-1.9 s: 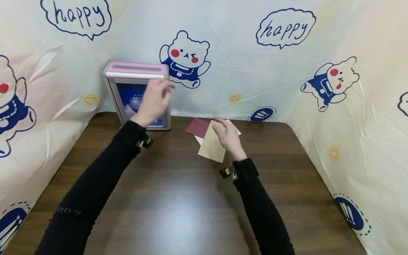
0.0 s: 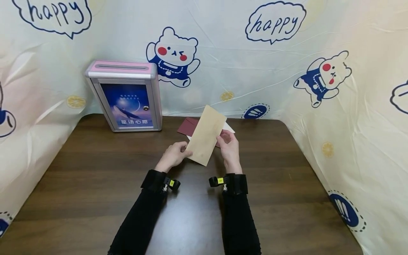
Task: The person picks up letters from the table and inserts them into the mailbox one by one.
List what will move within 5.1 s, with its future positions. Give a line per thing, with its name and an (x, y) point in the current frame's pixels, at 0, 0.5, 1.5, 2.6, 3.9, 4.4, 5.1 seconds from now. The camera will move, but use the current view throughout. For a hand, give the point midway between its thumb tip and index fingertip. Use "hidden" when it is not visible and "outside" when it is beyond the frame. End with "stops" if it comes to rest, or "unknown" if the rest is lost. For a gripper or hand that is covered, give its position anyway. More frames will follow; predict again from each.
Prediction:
tan kraft envelope: (206, 136) (204, 133) (187, 142) (172, 116) (104, 25) (112, 52) (115, 58)
left hand: (186, 154) (181, 153) (173, 141) (154, 115) (84, 26) (92, 51) (98, 61)
right hand: (218, 133) (212, 136) (198, 143) (185, 118) (125, 34) (129, 55) (134, 64)

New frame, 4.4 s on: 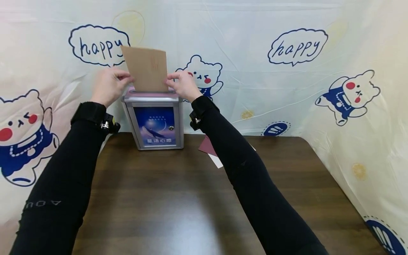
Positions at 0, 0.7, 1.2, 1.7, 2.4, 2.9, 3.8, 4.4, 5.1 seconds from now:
maroon envelope: (208, 147) (208, 147) (208, 147) (208, 147) (208, 147) (232, 151) (234, 150) (243, 148) (225, 146)
left hand: (131, 78) (134, 86) (132, 82) (134, 84) (182, 108) (199, 128) (194, 143) (200, 150) (197, 150)
right hand: (161, 80) (164, 87) (184, 87) (219, 111) (227, 131) (233, 144) (241, 156) (238, 153) (224, 157)

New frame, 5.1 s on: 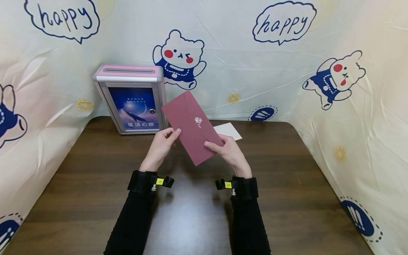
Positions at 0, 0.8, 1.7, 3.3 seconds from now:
maroon envelope: (193, 128) (196, 140) (196, 139) hidden

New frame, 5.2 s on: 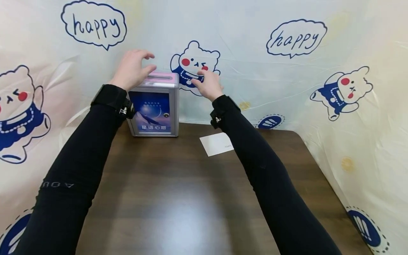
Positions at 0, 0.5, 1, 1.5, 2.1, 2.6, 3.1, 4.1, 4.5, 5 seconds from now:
white envelope: (220, 143) (220, 143) (220, 143) (241, 147) (239, 147) (246, 154) (248, 155) (251, 145) (246, 140) (235, 142)
left hand: (153, 59) (207, 88) (217, 130) (204, 142) (202, 140) (207, 144) (210, 146) (205, 130) (204, 135) (201, 138)
right hand: (194, 75) (228, 108) (238, 133) (240, 140) (239, 139) (232, 140) (232, 144) (233, 142) (228, 139) (221, 144)

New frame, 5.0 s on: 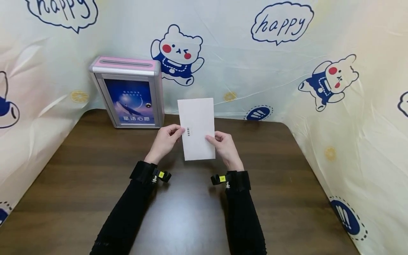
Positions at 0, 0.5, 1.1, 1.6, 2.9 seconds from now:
white envelope: (198, 130) (194, 132) (190, 131) (188, 130) hidden
left hand: (183, 130) (178, 132) (175, 132) (172, 130) unknown
right hand: (205, 137) (201, 139) (199, 140) (196, 139) unknown

